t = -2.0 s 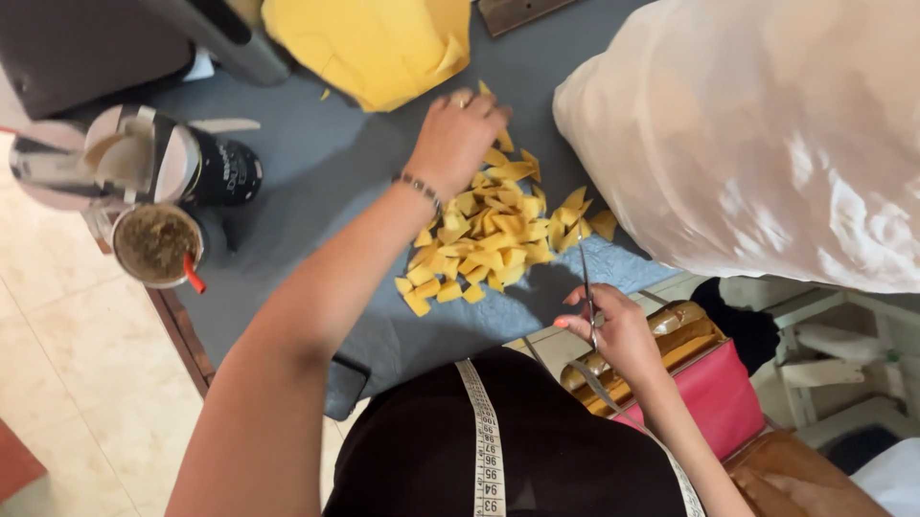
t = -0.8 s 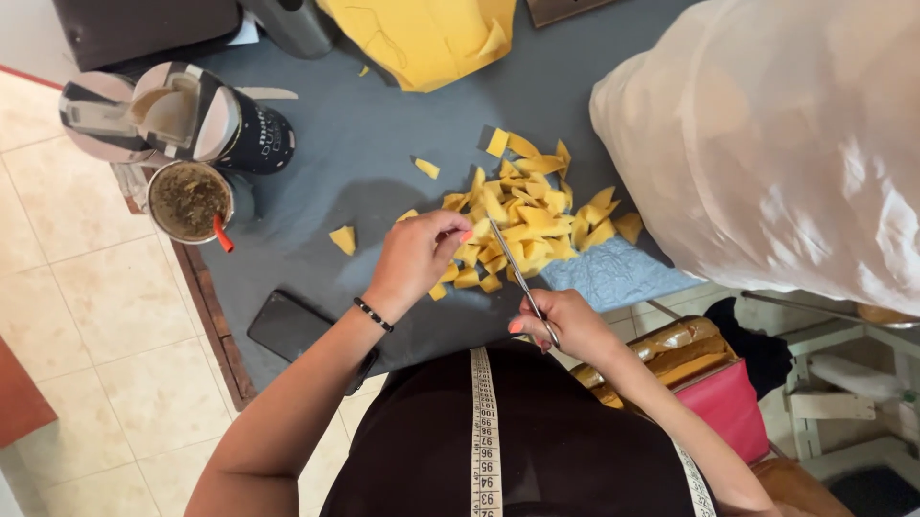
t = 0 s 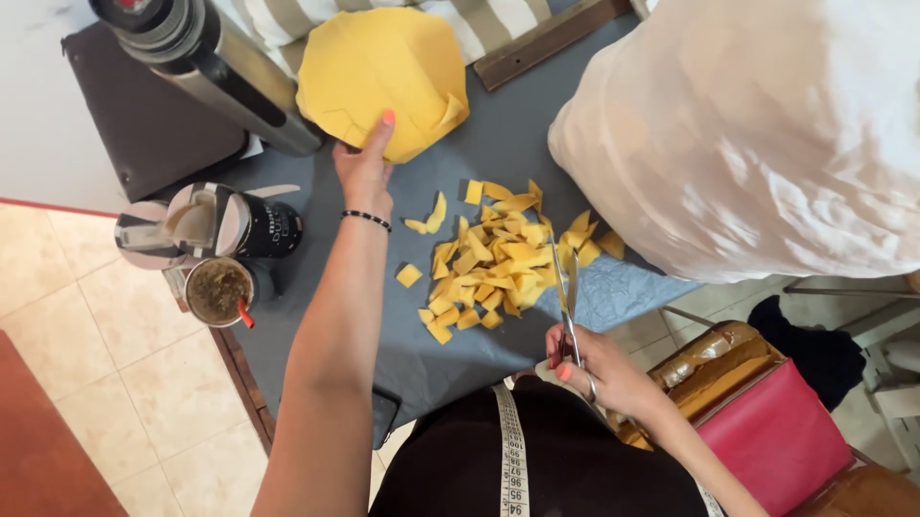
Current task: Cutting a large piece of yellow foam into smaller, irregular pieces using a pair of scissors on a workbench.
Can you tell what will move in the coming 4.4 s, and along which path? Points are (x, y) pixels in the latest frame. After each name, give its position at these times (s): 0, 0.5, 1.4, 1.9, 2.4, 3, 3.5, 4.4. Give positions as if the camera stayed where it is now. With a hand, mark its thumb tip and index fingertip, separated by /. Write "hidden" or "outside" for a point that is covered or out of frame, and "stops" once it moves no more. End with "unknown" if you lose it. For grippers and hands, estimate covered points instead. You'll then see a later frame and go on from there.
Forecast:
metal scissors: (566, 309) (520, 307) (499, 334) (481, 329) (477, 317) (491, 335) (485, 332) (510, 332)
large round yellow foam piece: (382, 83) (408, 273) (387, 322) (369, 334) (385, 342) (376, 351) (365, 348) (390, 316)
left hand: (393, 113)/(349, 130) (433, 327)/(389, 283) (420, 365)/(392, 352) (411, 389)/(374, 355) (420, 393)/(390, 361) (375, 399)/(358, 362) (351, 391)/(339, 353) (373, 365)/(324, 323)
right hand: (551, 370)/(547, 351) (501, 359)/(523, 326) (482, 358)/(499, 361) (477, 392)/(499, 352) (466, 363)/(484, 361) (484, 378)/(490, 351) (488, 382)/(505, 372) (495, 358)/(512, 346)

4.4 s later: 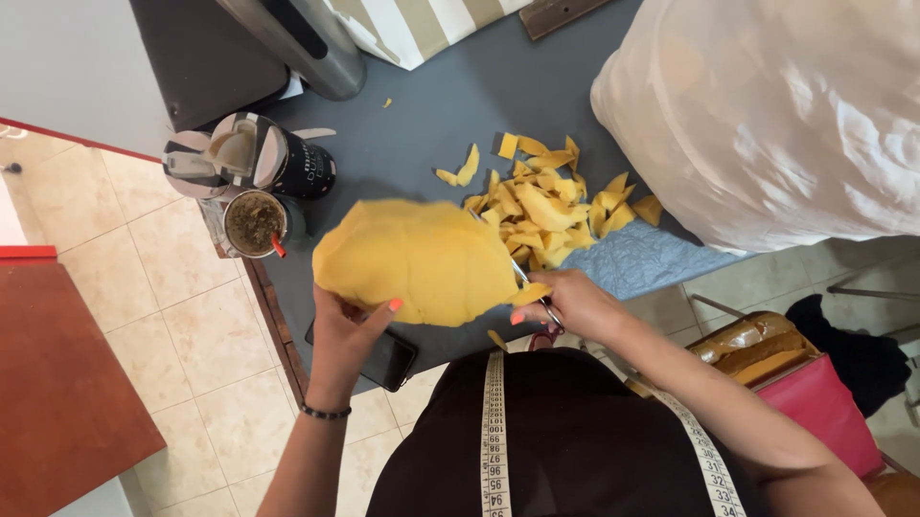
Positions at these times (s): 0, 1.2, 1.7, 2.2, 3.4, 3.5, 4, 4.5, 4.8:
metal scissors: (532, 289) (617, 270) (551, 285) (539, 280) (512, 301) (507, 304) (488, 293) (546, 269) (574, 260)
large round yellow foam piece: (414, 263) (413, 99) (413, 99) (413, 99) (413, 99) (413, 99) (413, 99) (413, 99) (412, 73)
yellow foam strip: (542, 207) (544, 216) (510, 245) (473, 248) (460, 260) (461, 265) (451, 271) hidden hidden
left hand: (395, 303)/(351, 260) (529, 211)/(545, 185) (495, 259)/(502, 225) (465, 266)/(466, 238) (455, 272)/(445, 260) (458, 276)/(448, 269) (446, 274)/(438, 266) (414, 158)/(370, 147) (422, 119)/(371, 104)
right hand: (515, 312)/(533, 304) (588, 311)/(596, 300) (538, 336)/(545, 317) (534, 322)/(545, 321) (511, 349)/(522, 329) (508, 352)/(520, 334) (492, 336)/(512, 336) (538, 327)/(545, 315) (551, 325)/(553, 300)

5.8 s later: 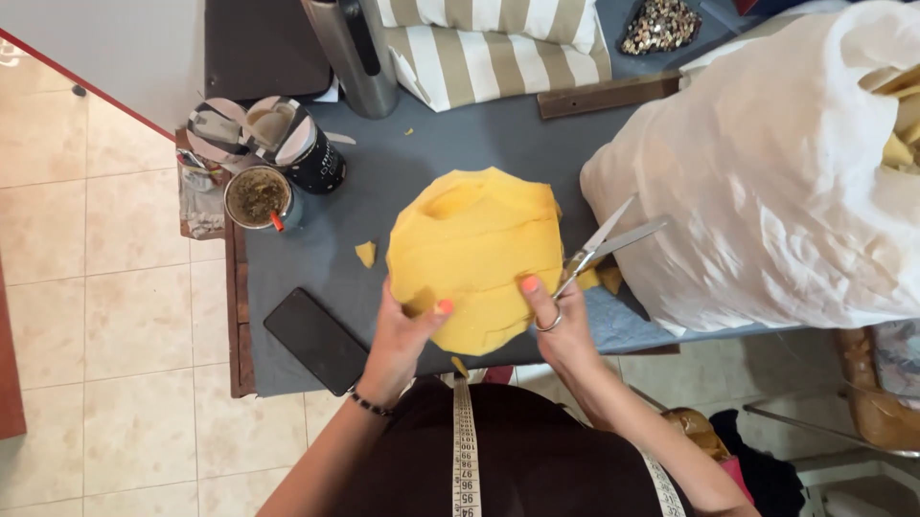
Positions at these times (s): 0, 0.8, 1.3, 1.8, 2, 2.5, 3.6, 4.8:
metal scissors: (582, 258) (531, 235) (512, 339) (508, 317) (496, 332) (496, 328) (507, 254) (516, 328)
large round yellow foam piece: (474, 260) (361, 322) (398, 311) (418, 299) (404, 319) (414, 338) (421, 233) (428, 190)
yellow foam strip: hidden hidden hidden hidden hidden hidden (504, 215) (468, 278)
left hand: (443, 297)/(405, 259) (351, 339)/(316, 290) (357, 305)/(346, 279) (387, 283)/(376, 259) (416, 283)/(410, 229) (446, 311)/(437, 241) (490, 187)/(476, 190) (470, 289)/(459, 267)
right hand: (524, 272)/(532, 254) (512, 267)/(529, 251) (499, 394)/(505, 338) (494, 367)/(514, 351) (488, 381)/(509, 359) (491, 383)/(516, 355) (477, 284)/(520, 268) (502, 371)/(509, 348)

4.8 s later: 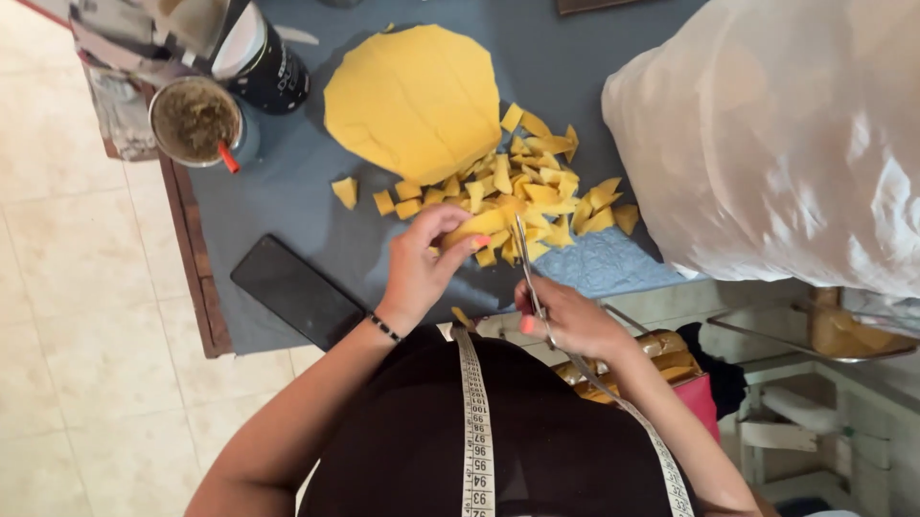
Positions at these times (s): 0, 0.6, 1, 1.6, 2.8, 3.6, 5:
metal scissors: (528, 276) (516, 267) (511, 263) (500, 264) (550, 255) (525, 265) (617, 217)
large round yellow foam piece: (413, 103) (413, 103) (413, 103) (413, 103) (413, 103) (413, 103) (447, 110)
left hand: (481, 239)/(467, 213) (456, 237)/(452, 207) (450, 237)/(456, 210) (456, 230)/(456, 217) (422, 189)/(434, 174) (467, 223)/(474, 216) (413, 203)/(398, 141)
right hand: (515, 325)/(517, 295) (508, 309)/(512, 298) (499, 306)/(513, 307) (486, 310)/(501, 310) (539, 313)/(524, 302) (508, 288)/(525, 273) (560, 262)/(572, 223)

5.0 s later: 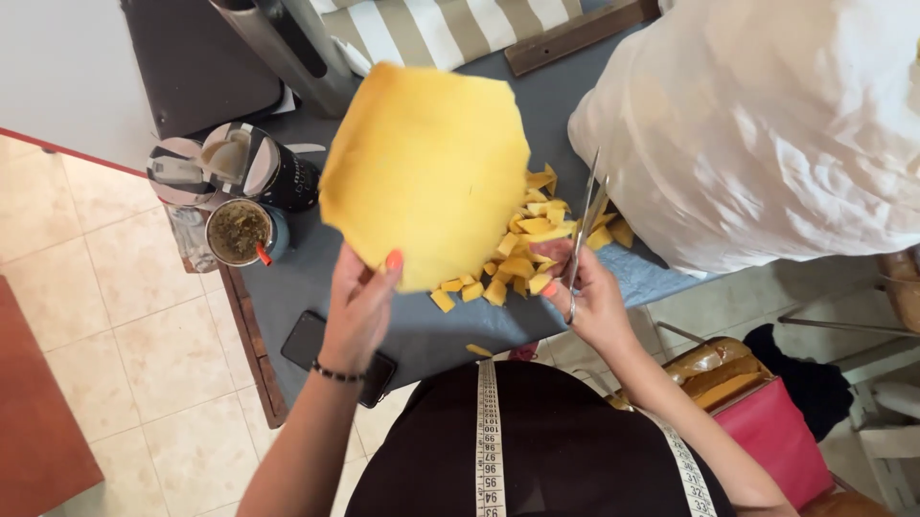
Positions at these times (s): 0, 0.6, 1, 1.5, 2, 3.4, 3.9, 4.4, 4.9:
metal scissors: (582, 233) (502, 228) (543, 317) (511, 306) (520, 305) (501, 310) (487, 300) (495, 304) (584, 330)
large round yellow foam piece: (425, 175) (426, 284) (415, 291) (410, 292) (415, 290) (430, 326) (420, 319) (379, 231) (442, 94)
wide yellow foam strip: hidden hidden hidden hidden hidden (503, 312) (492, 299) (495, 273) (495, 273)
left hand: (400, 256)/(381, 209) (419, 344)/(403, 275) (409, 317)/(391, 280) (418, 322)/(399, 286) (414, 317)/(393, 278) (432, 349)/(422, 317) (415, 335)/(411, 308) (360, 256)/(347, 223) (415, 118)/(388, 115)
right hand: (538, 282)/(547, 246) (507, 282)/(513, 249) (532, 371)/(530, 319) (502, 359)/(527, 336) (512, 361)/(530, 349) (496, 365)/(500, 319) (492, 344)/(519, 354) (508, 331)/(510, 351) (572, 374)/(578, 367)

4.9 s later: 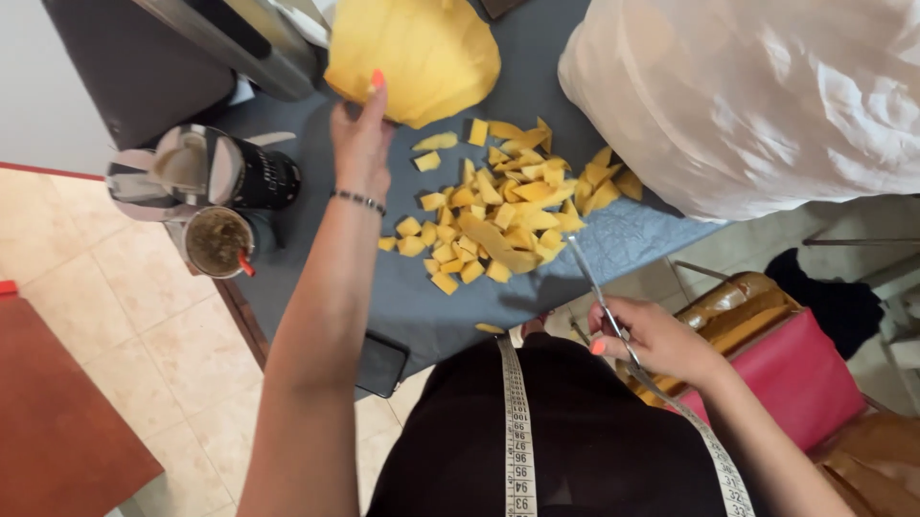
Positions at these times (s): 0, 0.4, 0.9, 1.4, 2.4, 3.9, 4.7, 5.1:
metal scissors: (599, 299) (618, 285) (569, 296) (515, 278) (514, 275) (499, 292) (533, 265) (576, 252)
large round yellow foam piece: (413, 55) (422, 77) (422, 77) (422, 77) (422, 77) (422, 77) (422, 77) (418, 61)
wide yellow foam strip: (494, 243) (509, 252) (493, 229) (475, 261) (444, 264) (449, 260) (451, 248) hidden
left hand: (386, 89)/(357, 88) (507, 251)/(512, 231) (464, 261)/(469, 240) (444, 272)/(452, 254) (437, 284)/(422, 257) (430, 279)/(422, 263) (434, 246)/(430, 236) (383, 88)/(369, 97)
right hand: (591, 347)/(597, 336) (598, 330)/(603, 312) (559, 347)/(564, 317) (520, 331)/(537, 321) (519, 320)/(532, 316) (507, 337)/(519, 328) (542, 320)/(543, 315) (566, 309)/(559, 300)

